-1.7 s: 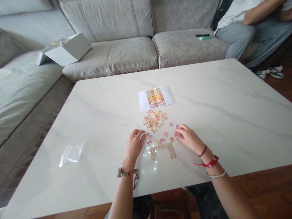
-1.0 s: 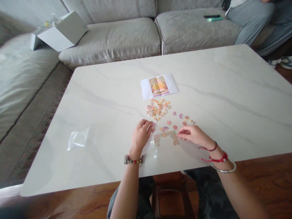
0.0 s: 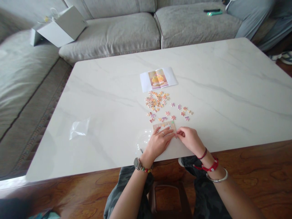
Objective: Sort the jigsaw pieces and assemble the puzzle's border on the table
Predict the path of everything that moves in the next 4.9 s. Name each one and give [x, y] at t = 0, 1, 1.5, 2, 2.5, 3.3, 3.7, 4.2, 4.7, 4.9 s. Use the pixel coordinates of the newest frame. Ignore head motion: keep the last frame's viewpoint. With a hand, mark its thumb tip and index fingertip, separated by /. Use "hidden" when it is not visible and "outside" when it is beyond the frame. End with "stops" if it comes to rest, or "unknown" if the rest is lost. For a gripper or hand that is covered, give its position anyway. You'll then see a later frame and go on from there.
pink and orange jigsaw piece: [185, 109] [185, 109] [185, 109] [185, 109] [185, 109] [182, 112] [181, 113] [181, 112] [166, 124] [156, 136]
left hand: [170, 139]/[176, 136] [167, 136]/[174, 136] [150, 115]/[156, 115] [158, 126]/[162, 126] [153, 120]/[155, 119] [143, 119]/[145, 119] [144, 120]/[147, 119] [144, 119]/[147, 119] [145, 121]/[148, 120] [148, 124]/[151, 123]
right hand: [177, 135]/[177, 137] [187, 125]/[182, 125] [187, 111]/[185, 108] [186, 112]/[185, 112] [188, 111]/[187, 110] [182, 114]/[181, 112] [183, 112]/[182, 113] [183, 114]/[182, 113] [169, 127]/[166, 126] [159, 139]/[156, 140]

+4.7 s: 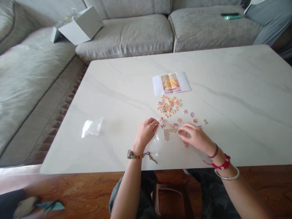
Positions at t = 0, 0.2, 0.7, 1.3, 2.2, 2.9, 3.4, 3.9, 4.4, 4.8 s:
pink and orange jigsaw piece: [179, 132] [168, 143] [168, 145] stops
small peach jigsaw piece: [161, 120] [161, 120] [161, 120] [161, 120] [161, 120] [161, 120] [162, 125] [162, 127] [166, 129] [165, 135]
left hand: [157, 126]/[160, 125] [159, 129]/[162, 129] [156, 129]/[158, 128] [156, 127]/[158, 127] [153, 120]/[155, 120] [156, 122]/[157, 122] [161, 126]/[162, 127] [160, 129]/[160, 129] [166, 128]/[165, 129] [162, 131]/[163, 135]
right hand: [182, 135]/[179, 134] [171, 146]/[168, 147] [170, 147]/[167, 146] [172, 147]/[169, 148] [213, 119]/[213, 117] [207, 123]/[207, 123] [206, 119]/[205, 121] [204, 120]/[202, 121] [173, 133]/[170, 125] [169, 139]/[166, 137]

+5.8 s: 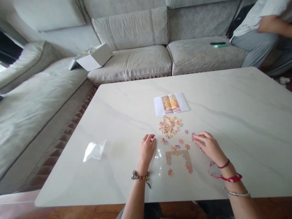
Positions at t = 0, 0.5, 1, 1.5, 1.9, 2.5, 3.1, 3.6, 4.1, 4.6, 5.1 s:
purple jigsaw piece: [177, 147] [177, 147] [177, 147] [177, 147] [177, 146] [190, 142] [192, 141] [201, 138] [204, 139] stops
left hand: [154, 140]/[156, 138] [156, 139]/[156, 141] [156, 137]/[157, 139] [160, 138]/[159, 139] [162, 142]/[164, 142] [159, 137]/[160, 134] [157, 136]/[159, 133] [156, 136]/[159, 134] [156, 136]/[159, 134] [163, 139]/[164, 132] [158, 139]/[161, 135]
right hand: [196, 141]/[192, 138] [199, 140]/[196, 136] [197, 141]/[192, 137] [192, 143]/[188, 141] [179, 147]/[178, 148] [192, 140]/[191, 142] [190, 141]/[192, 142] [198, 137]/[200, 139] [202, 137]/[202, 136] [193, 136]/[192, 137] [193, 136]/[192, 137]

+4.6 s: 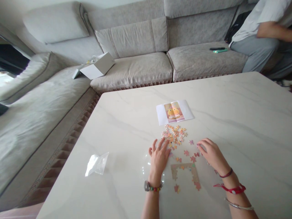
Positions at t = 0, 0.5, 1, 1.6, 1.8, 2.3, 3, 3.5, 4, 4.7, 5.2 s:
pink and orange jigsaw piece: [177, 189] [177, 189] [177, 189] [177, 189] [177, 189] [177, 189] [178, 186] [180, 182] [192, 167] [194, 162] [208, 157]
left hand: [168, 150]/[169, 141] [163, 150]/[165, 145] [160, 149]/[162, 141] [158, 148]/[160, 143] [160, 148]/[163, 146] [161, 155]/[164, 153] [162, 163]/[165, 162] [160, 163]/[163, 163] [163, 162]/[165, 162] [164, 160]/[166, 160] [164, 157]/[166, 155]
right hand: [199, 146]/[198, 147] [200, 147]/[198, 147] [200, 147]/[198, 147] [207, 148]/[205, 145] [206, 150]/[203, 148] [204, 154]/[200, 153] [179, 189]/[180, 188] [183, 184]/[183, 184] [193, 171]/[193, 170] [197, 165]/[197, 165] [211, 159]/[211, 160]

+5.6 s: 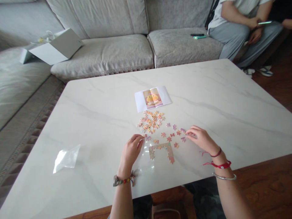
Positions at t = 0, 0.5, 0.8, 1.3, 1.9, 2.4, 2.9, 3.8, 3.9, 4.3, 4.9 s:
pink and orange jigsaw piece: [176, 145] [176, 145] [176, 145] [176, 145] [176, 145] [176, 145] [176, 145] [176, 147] [175, 148] [155, 165] [155, 164]
yellow and pink jigsaw piece: hidden hidden [188, 134] [180, 137] [154, 162] [153, 161] stops
left hand: [142, 141]/[145, 139] [144, 140]/[146, 139] [141, 141]/[144, 139] [141, 144]/[143, 142] [146, 159]/[150, 152] [151, 160]/[153, 155] [152, 159]/[153, 154] [147, 158]/[149, 154] [148, 159]/[151, 154] [150, 162]/[155, 154] [152, 163]/[154, 156]
right hand: [187, 137]/[187, 137] [189, 134]/[187, 134] [191, 136]/[190, 137] [181, 138]/[181, 138] [154, 163]/[154, 164] [156, 161]/[154, 162] [158, 159]/[157, 161] [178, 149]/[178, 149] [177, 150]/[176, 149] [157, 168]/[157, 166] [155, 165]/[158, 166]

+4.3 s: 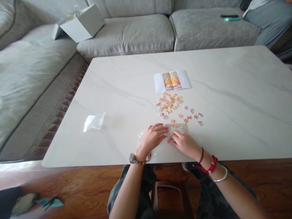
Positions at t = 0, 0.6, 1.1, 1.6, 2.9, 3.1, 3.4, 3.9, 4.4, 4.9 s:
purple jigsaw piece: [200, 115] [200, 115] [200, 115] [200, 115] [204, 119] [204, 119] [204, 120] [203, 119] [196, 116] [197, 118]
left hand: [165, 136]/[170, 130] [166, 138]/[169, 132] [166, 137]/[169, 132] [166, 137]/[169, 133] [166, 133]/[169, 125] [166, 134]/[169, 125] [166, 133]/[169, 125] [163, 130]/[166, 122] [160, 121]/[163, 116] [159, 121]/[162, 116]
right hand: [171, 143]/[171, 141] [170, 139]/[171, 141] [170, 140]/[170, 142] [179, 132]/[175, 130] [203, 122]/[201, 120] [204, 121]/[202, 119] [203, 122]/[201, 121] [203, 119]/[201, 117] [195, 119]/[194, 117] [194, 120]/[196, 119]

